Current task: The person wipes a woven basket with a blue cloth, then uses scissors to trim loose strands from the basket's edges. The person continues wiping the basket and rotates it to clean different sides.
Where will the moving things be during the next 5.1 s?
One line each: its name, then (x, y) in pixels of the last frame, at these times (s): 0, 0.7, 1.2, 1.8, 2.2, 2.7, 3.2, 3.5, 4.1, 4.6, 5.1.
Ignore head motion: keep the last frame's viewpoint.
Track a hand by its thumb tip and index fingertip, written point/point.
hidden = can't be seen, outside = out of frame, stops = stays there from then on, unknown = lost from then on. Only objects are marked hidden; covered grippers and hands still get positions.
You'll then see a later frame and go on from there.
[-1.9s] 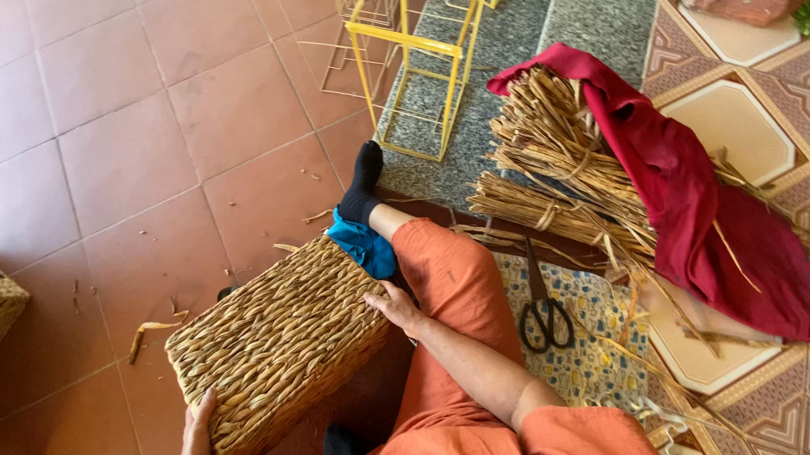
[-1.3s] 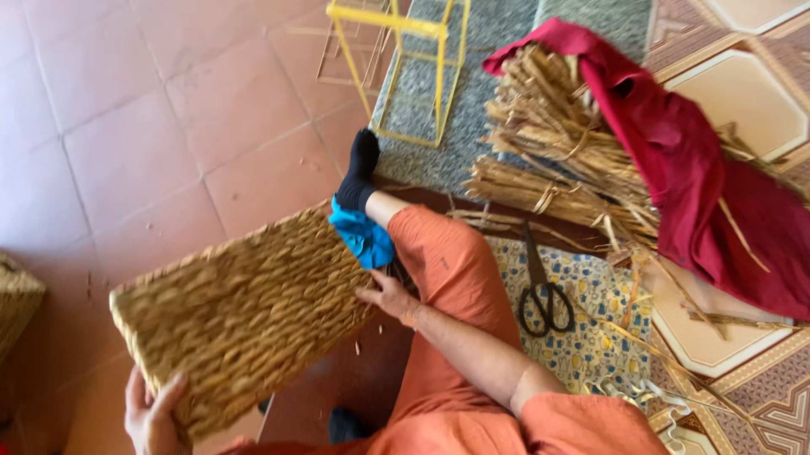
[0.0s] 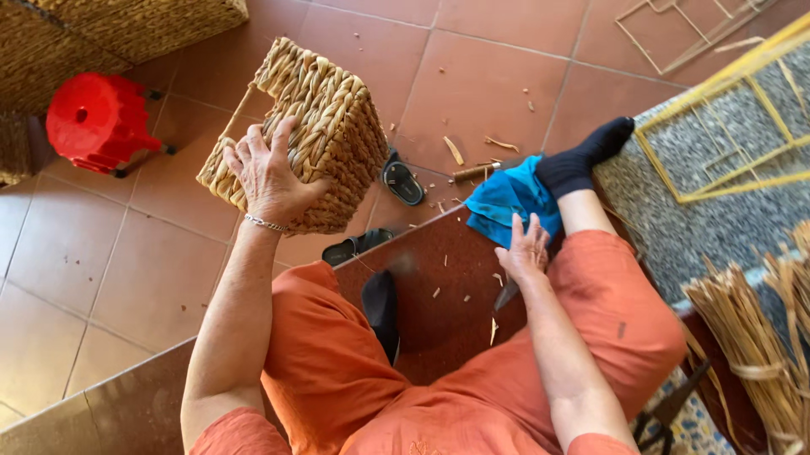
woven rectangular basket: (304, 139) (280, 169) (294, 184) (317, 163) (424, 237) (430, 249) (436, 251) (454, 240) (443, 253) (448, 247) (438, 265)
blue cloth: (510, 202) (509, 205) (495, 222) (546, 236) (552, 215) (493, 220) (496, 200) (469, 234) (487, 220) (548, 190) (486, 237)
left hand: (325, 183)/(292, 116) (305, 193)/(267, 151) (310, 200)/(272, 168) (330, 212)/(307, 137) (437, 297)/(427, 213) (371, 226)/(374, 225) (377, 230)/(381, 234) (371, 224)/(379, 236) (368, 226)/(375, 239) (372, 229)/(377, 243) (391, 225)/(387, 237)
right hand: (496, 252)/(516, 213) (497, 214)/(502, 208) (531, 202)/(507, 192) (575, 229)/(564, 206) (502, 277)/(521, 250) (436, 282)/(447, 256) (482, 255)/(482, 230) (422, 294)/(411, 268) (442, 259)/(434, 247) (524, 232)/(532, 217) (454, 297)/(448, 273)

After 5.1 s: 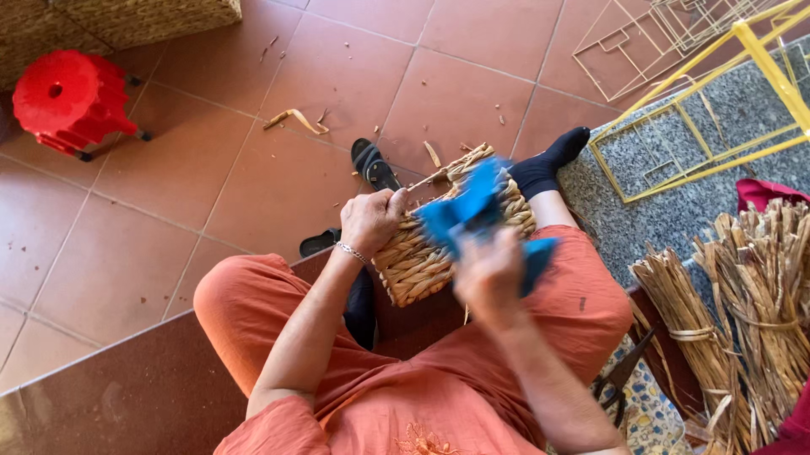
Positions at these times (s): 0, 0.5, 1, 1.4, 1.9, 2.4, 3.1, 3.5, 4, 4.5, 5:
woven rectangular basket: (443, 230) (448, 231) (448, 228) (470, 215) (449, 223) (389, 267) (436, 220) (427, 233) (419, 232) (430, 218) (421, 233)
blue cloth: (478, 217) (522, 150) (526, 186) (415, 256) (558, 181) (439, 225) (526, 176) (440, 205) (457, 177) (360, 271) (448, 181)
left hand: (403, 189)/(395, 203) (413, 193)/(404, 206) (408, 186)/(405, 200) (402, 186)/(401, 206) (395, 189)/(394, 207) (406, 181)/(394, 190) (368, 231)/(372, 241) (359, 232)/(356, 243) (359, 231)/(359, 242) (328, 222)/(354, 242) (332, 220)/(361, 239)
right hand: (460, 255)/(457, 229) (510, 167)/(514, 147) (510, 228)/(521, 199) (408, 294)/(395, 265) (554, 188)/(562, 177) (445, 258)/(443, 235) (504, 206)/(516, 188) (429, 229)/(435, 217) (460, 188)/(467, 194) (359, 297)/(354, 289) (434, 200)/(437, 203)

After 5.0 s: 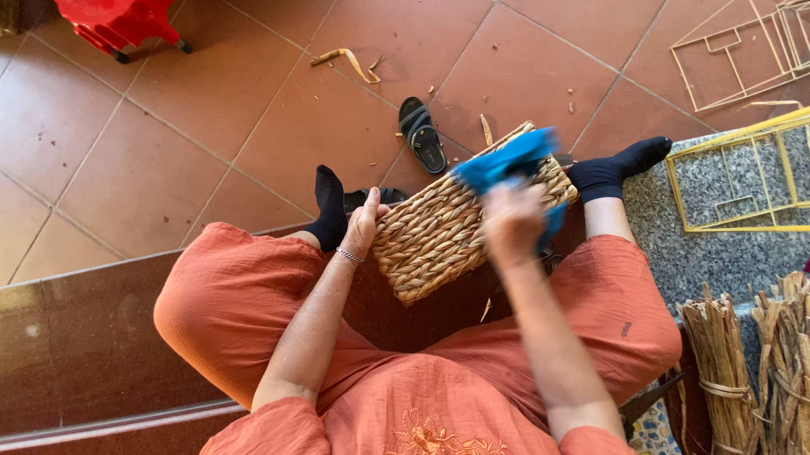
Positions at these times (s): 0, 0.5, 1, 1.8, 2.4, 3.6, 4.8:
woven rectangular basket: (462, 217) (469, 216) (474, 206) (464, 214) (459, 215) (464, 209) (459, 220)
blue cloth: (513, 171) (492, 205) (400, 287) (521, 181) (519, 182) (539, 170) (532, 170)
left hand: (370, 187)/(396, 211) (397, 205)/(401, 218) (393, 204)/(397, 217) (469, 293)/(457, 269) (462, 340)/(456, 333) (465, 282)/(458, 280) (406, 181)/(393, 171)
right hand: (491, 189)/(494, 193) (501, 219)/(501, 221) (402, 308)/(400, 302) (520, 201)/(529, 193) (519, 200)/(528, 194) (535, 187)/(545, 182) (529, 186)/(539, 178)

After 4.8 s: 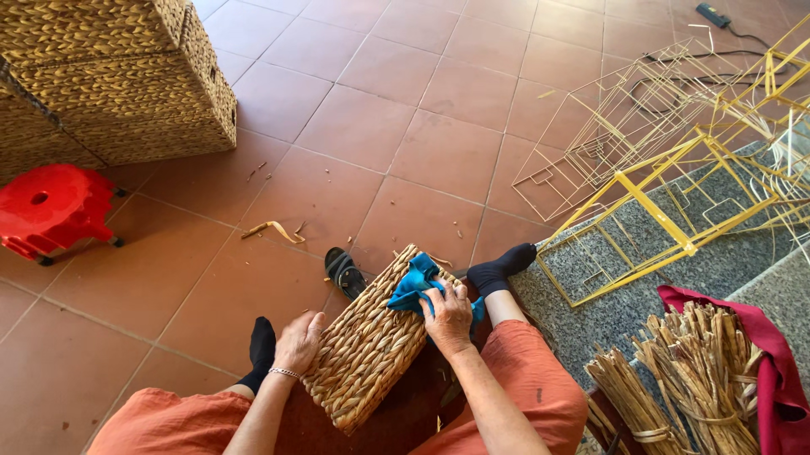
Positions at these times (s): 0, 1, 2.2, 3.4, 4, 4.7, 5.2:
woven rectangular basket: (375, 339) (401, 301) (383, 329) (417, 309) (403, 317) (411, 310) (393, 331)
blue cloth: (420, 286) (341, 363) (442, 268) (496, 283) (355, 383) (363, 368) (424, 277)
left hand: (325, 314)/(313, 309) (317, 304)/(336, 330) (326, 322)/(336, 339) (359, 313)/(356, 329) (340, 320)/(347, 337) (346, 307)/(352, 318) (352, 306)/(354, 315)
right hand: (421, 298)/(427, 291) (344, 388)/(346, 384) (436, 275)/(443, 270) (488, 303)/(500, 285) (349, 421)/(331, 405) (359, 407)/(343, 389) (419, 297)/(422, 263)

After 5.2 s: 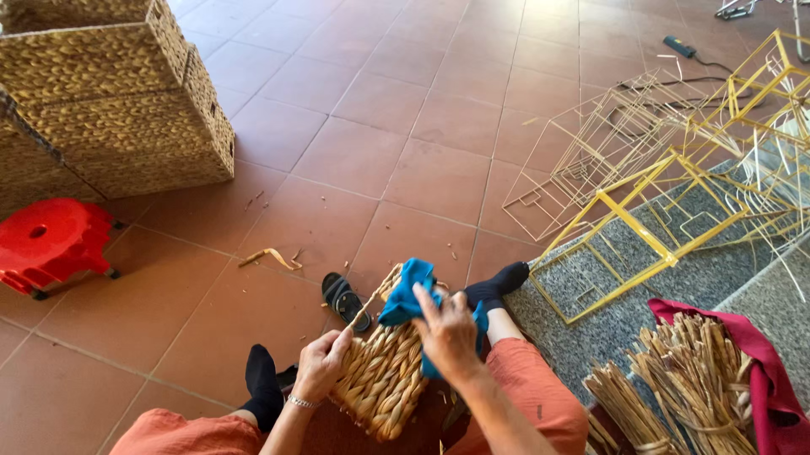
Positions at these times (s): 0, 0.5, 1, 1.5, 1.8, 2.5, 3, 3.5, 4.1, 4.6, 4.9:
woven rectangular basket: (390, 360) (385, 360) (405, 327) (387, 346) (388, 345) (389, 347) (381, 343) (384, 338) (397, 323) (388, 335) (396, 325)
blue cloth: (419, 303) (405, 315) (366, 394) (425, 322) (422, 329) (417, 318) (422, 302) (440, 304) (374, 362) (437, 280) (347, 393)
left hand: (348, 335)/(350, 345) (344, 331)/(347, 347) (344, 321)/(349, 340) (343, 321)/(349, 337) (344, 321)/(348, 338) (347, 323)/(351, 338) (340, 321)/(344, 337) (334, 321)/(332, 339) (336, 321)/(340, 335) (337, 325)/(342, 342) (330, 324)/(339, 337)
right hand: (415, 324)/(417, 289) (414, 334)/(405, 324) (365, 423)/(349, 408) (430, 342)/(433, 329) (409, 365)/(414, 318) (424, 334)/(410, 309) (412, 343)/(420, 293) (441, 313)/(449, 280) (396, 396)/(375, 363) (439, 295)/(431, 275) (360, 412)/(341, 395)

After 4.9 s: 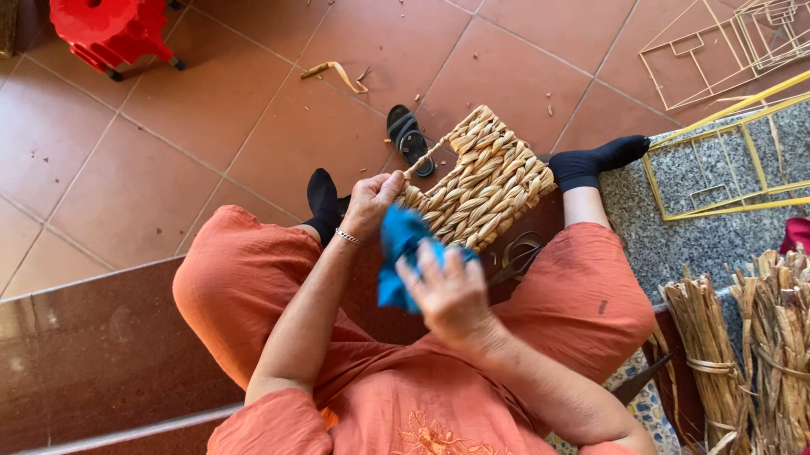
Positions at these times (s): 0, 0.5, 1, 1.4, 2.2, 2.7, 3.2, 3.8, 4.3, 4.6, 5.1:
woven rectangular basket: (475, 190) (452, 205) (469, 187) (456, 200) (452, 184) (484, 191) (482, 185) stops
blue cloth: (411, 257) (521, 153) (442, 230) (534, 174) (501, 161) (528, 158) stops
dark metal scissors: (514, 263) (514, 263) (514, 263) (514, 263) (514, 263) (519, 267) (505, 269) (525, 265) (529, 312) (491, 313) (476, 310)
left hand: (399, 175)/(408, 190) (408, 186)/(408, 200) (402, 181)/(405, 195) (408, 181)/(410, 191) (474, 243)/(476, 218) (482, 245)/(489, 238) (488, 258)/(487, 245) (471, 251)/(474, 240) (464, 253)/(469, 244) stops
right hand: (422, 279)/(405, 259) (528, 165)/(523, 130) (467, 247)/(439, 226) (525, 186)/(535, 155) (499, 199)/(508, 161) (517, 240)/(516, 237) (505, 259)/(506, 258) (529, 279)/(538, 266) (533, 318)/(506, 304) (517, 308)/(463, 327) (503, 294)/(460, 332)

